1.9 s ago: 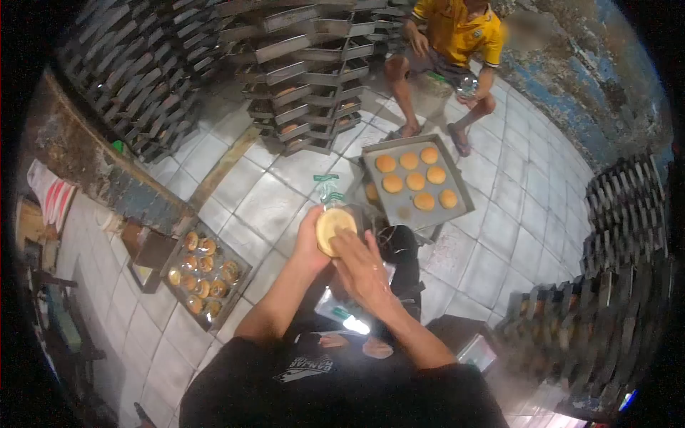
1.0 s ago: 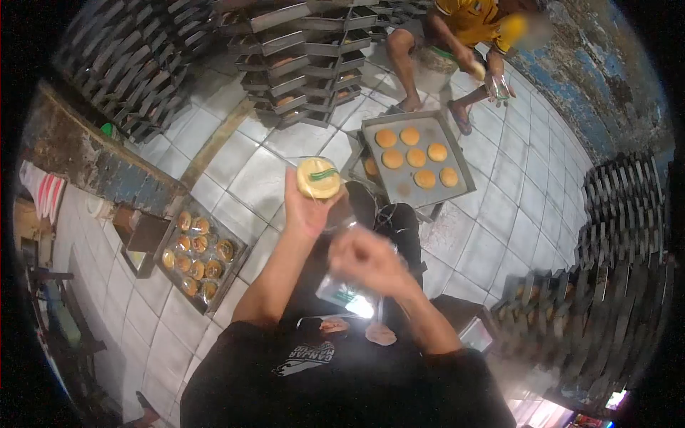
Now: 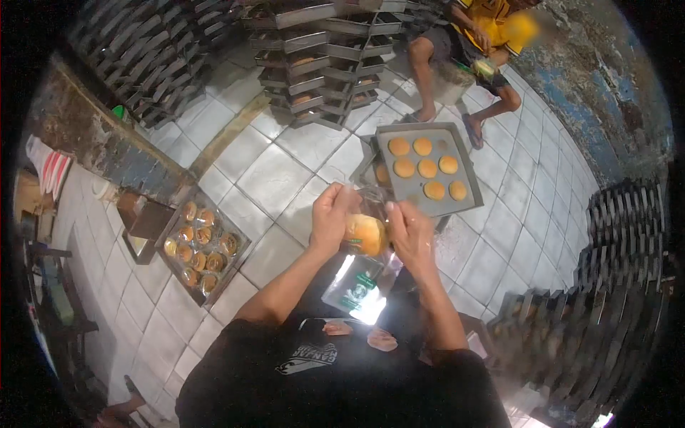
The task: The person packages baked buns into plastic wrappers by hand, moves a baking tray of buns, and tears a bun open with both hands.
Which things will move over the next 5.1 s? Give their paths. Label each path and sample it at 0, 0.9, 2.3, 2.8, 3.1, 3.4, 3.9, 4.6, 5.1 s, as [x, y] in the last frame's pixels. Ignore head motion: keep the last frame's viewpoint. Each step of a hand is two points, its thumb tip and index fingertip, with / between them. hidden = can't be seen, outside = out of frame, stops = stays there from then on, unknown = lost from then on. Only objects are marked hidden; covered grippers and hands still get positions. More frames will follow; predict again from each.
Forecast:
round golden bun: [364, 234] [421, 202] [410, 204] stops
round golden bun: [433, 190] [433, 190] [433, 190] [432, 189] [432, 194] [435, 195] [401, 236] [356, 204] [366, 192]
clear wrapper with green print: [365, 227] [421, 202] [410, 204] stops
clear wrapper with green print: hidden hidden [385, 269] [352, 200] [351, 196] [354, 189] [368, 178] [354, 189] [368, 193]
left hand: [351, 191]/[357, 201] [366, 255]/[367, 224] [365, 270]/[364, 273] [357, 198]/[358, 202] [359, 194]/[360, 198] [366, 185]/[367, 190] [365, 177]/[369, 183] [341, 200]/[357, 190] [336, 175]/[370, 178]
right hand: [389, 211]/[394, 218] [430, 240]/[435, 231] [430, 256]/[429, 250] [436, 189]/[434, 188] [433, 186]/[434, 180] [434, 192]/[438, 189] [400, 249]/[415, 229] [372, 240]/[364, 209] [352, 279]/[361, 277]

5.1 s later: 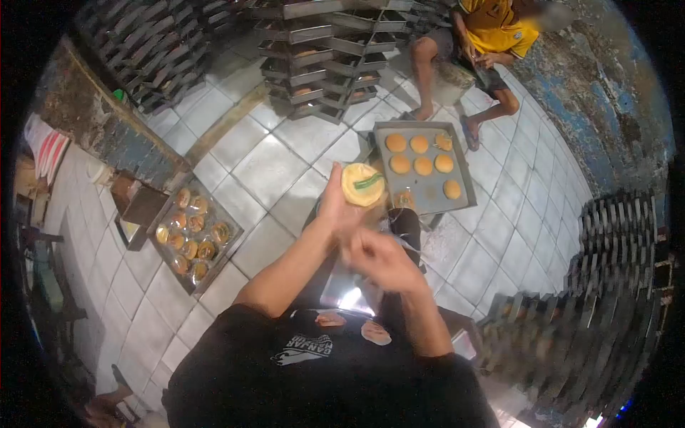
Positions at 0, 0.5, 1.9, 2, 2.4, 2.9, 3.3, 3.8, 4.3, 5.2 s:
round golden bun: [363, 184] [360, 224] [421, 173] [421, 173] [421, 173] [414, 168] [439, 198] stops
round golden bun: [400, 164] [400, 164] [400, 164] [400, 164] [400, 164] [400, 164] [400, 164] [395, 168] [379, 210] [366, 175]
stack of clear plastic wrappers: [353, 289] [353, 289] [353, 276] stops
clear wrapper with green print: [364, 185] [362, 224] [421, 173] [421, 173] [421, 173] [414, 168] [439, 198] stops
clear wrapper with green print: hidden hidden hidden [372, 259] [357, 197] [352, 186] [317, 219] [345, 174] [350, 164] [370, 173]
left hand: [335, 164]/[368, 168] [354, 190]/[370, 197] [344, 259]/[359, 251] [347, 264]/[362, 260] [355, 217]/[355, 226] [352, 186]/[353, 191] [315, 214]/[318, 220] [347, 176]/[347, 181] [340, 159]/[347, 165] [363, 173]/[374, 168]
right hand: [348, 265]/[358, 263] [382, 212]/[382, 212] [403, 264]/[414, 246] [399, 266]/[407, 249] [435, 238]/[439, 233] [409, 177]/[419, 168] [418, 172]/[425, 162] [390, 169]/[397, 162] [381, 223]/[391, 202] [371, 207]/[372, 184]

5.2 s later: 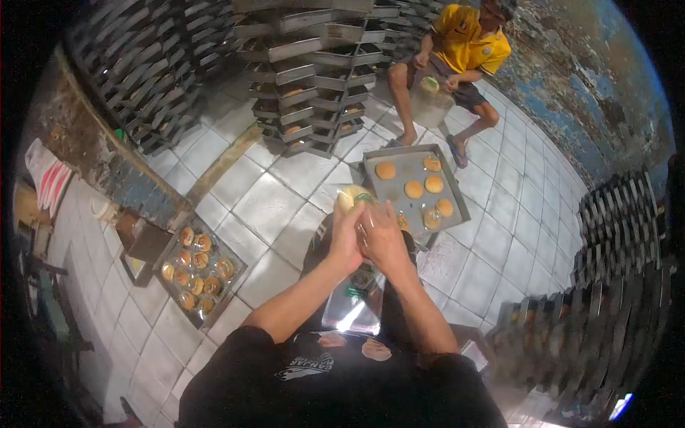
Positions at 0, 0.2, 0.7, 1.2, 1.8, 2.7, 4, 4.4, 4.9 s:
round golden bun: [352, 200] [355, 198] [342, 211] [357, 238] [354, 252] [353, 232] [389, 198] stops
clear wrapper with green print: [355, 198] [356, 196] [346, 211] [360, 241] [356, 247] [353, 233] [389, 198] stops
clear wrapper with green print: hidden hidden hidden hidden hidden hidden [355, 210] [353, 180] [348, 169]
left hand: [349, 198]/[360, 193] [327, 188]/[356, 187] [320, 193]/[342, 194] [337, 208]/[351, 208] [334, 205]/[341, 215] [322, 217]/[325, 222] [340, 226]/[346, 233] [343, 203]/[342, 211] [334, 194]/[335, 201]
right hand: [359, 228]/[358, 207] [349, 245]/[350, 240] [335, 268]/[351, 269] [375, 216]/[375, 216] [375, 216]/[373, 228] [379, 228]/[380, 242] [429, 267]/[431, 262] [419, 209]/[416, 209] [399, 187]/[405, 187]

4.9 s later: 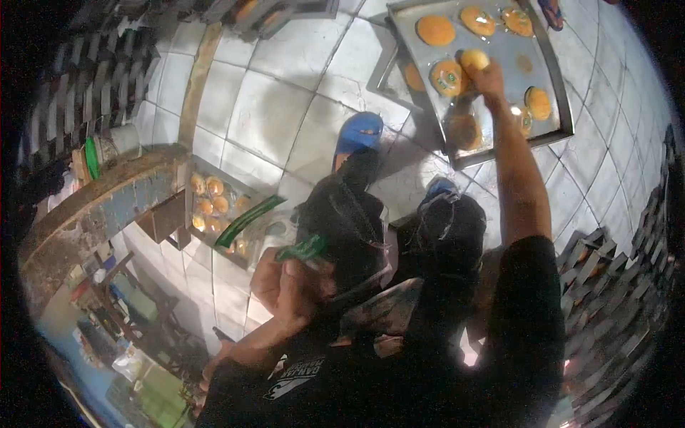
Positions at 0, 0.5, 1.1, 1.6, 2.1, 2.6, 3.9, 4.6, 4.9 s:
round golden bun: [474, 61] [481, 249] [337, 243] [350, 185] [376, 223] [393, 204] [491, 78] stops
clear wrapper with green print: [280, 235] [334, 123] [344, 95] [377, 99] [397, 164] [402, 165] [491, 78] stops
clear wrapper with green print: hidden hidden hidden hidden hidden hidden [362, 363] [337, 264] [277, 270]
left hand: [284, 261]/[301, 250] [268, 288]/[290, 276] [278, 318]/[312, 308] [257, 343]/[311, 326] [270, 365]/[314, 369] [298, 366]/[314, 354] [345, 350]/[350, 352] [336, 303]/[351, 290] [314, 284]/[323, 275]
right hand: [465, 65]/[475, 62] [449, 367]/[490, 301] [330, 384]/[307, 392] [321, 421]/[305, 424] [327, 421]/outside [345, 398]/[354, 385] [389, 371]/[396, 363] [532, 172]/[528, 158] [547, 106]/[548, 112]

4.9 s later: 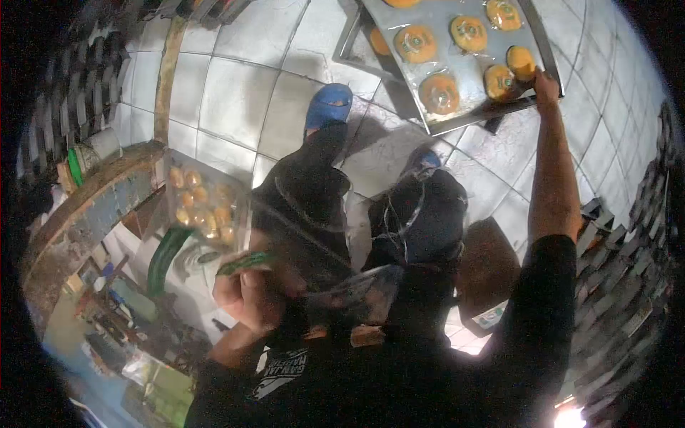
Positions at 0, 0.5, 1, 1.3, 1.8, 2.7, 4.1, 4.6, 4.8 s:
round golden bun: [521, 62] [515, 62] [332, 345] [313, 349] [244, 285] [239, 207] [423, 162] [543, 51] [543, 51]
clear wrapper with green print: [209, 257] [239, 190] [323, 133] [293, 171] [294, 170] [262, 162] [425, 149] [543, 51] [543, 51]
left hand: [247, 270]/[262, 260] [242, 269]/[264, 248] [246, 306]/[270, 288] [247, 392]/[284, 395] [227, 395]/[202, 352] [162, 293]/[190, 287] [272, 325]/[276, 311] [321, 342]/[317, 330] [305, 356]/[311, 342]
right hand: [532, 66]/[533, 73] [518, 68]/[517, 61] [344, 370]/[333, 389] [321, 402]/[302, 426] [285, 381]/[239, 395] [289, 426]/[294, 420] [445, 317]/[468, 293] [453, 276]/[459, 256] [415, 374]/[415, 346]

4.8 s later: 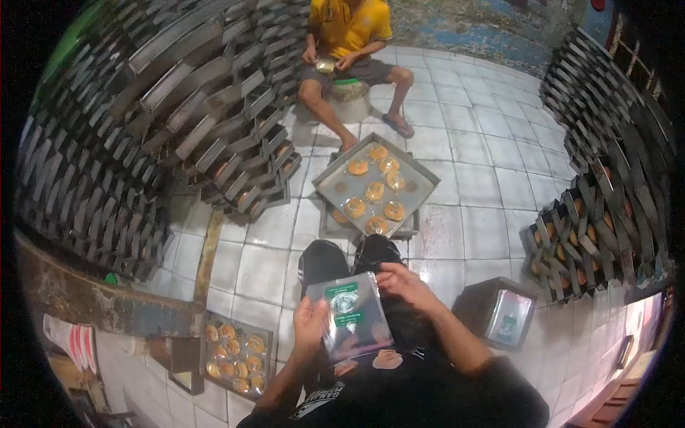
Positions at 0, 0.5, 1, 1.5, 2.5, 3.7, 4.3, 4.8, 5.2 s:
round golden bun: hidden hidden hidden [362, 209] [382, 216] [295, 254] [291, 243] [315, 265] [315, 276]
clear wrapper with green print: hidden hidden hidden [343, 291] [289, 233] [278, 246] [287, 244] [307, 267] [306, 274]
left hand: [324, 304]/[327, 296] [328, 317]/[332, 306] [326, 313]/[326, 304] [333, 317]/[338, 313] [293, 246]/[297, 248] [289, 264]/[297, 250] [259, 250]/[285, 232] [284, 258]/[299, 253] [274, 246]/[286, 249]
right hand: [388, 280]/[380, 271] [367, 315]/[361, 284] [401, 288]/[402, 272] [364, 284]/[362, 283] [379, 219]/[384, 214] [311, 275]/[293, 253] [305, 308]/[307, 304] [314, 247]/[316, 245] [305, 240]/[320, 245]

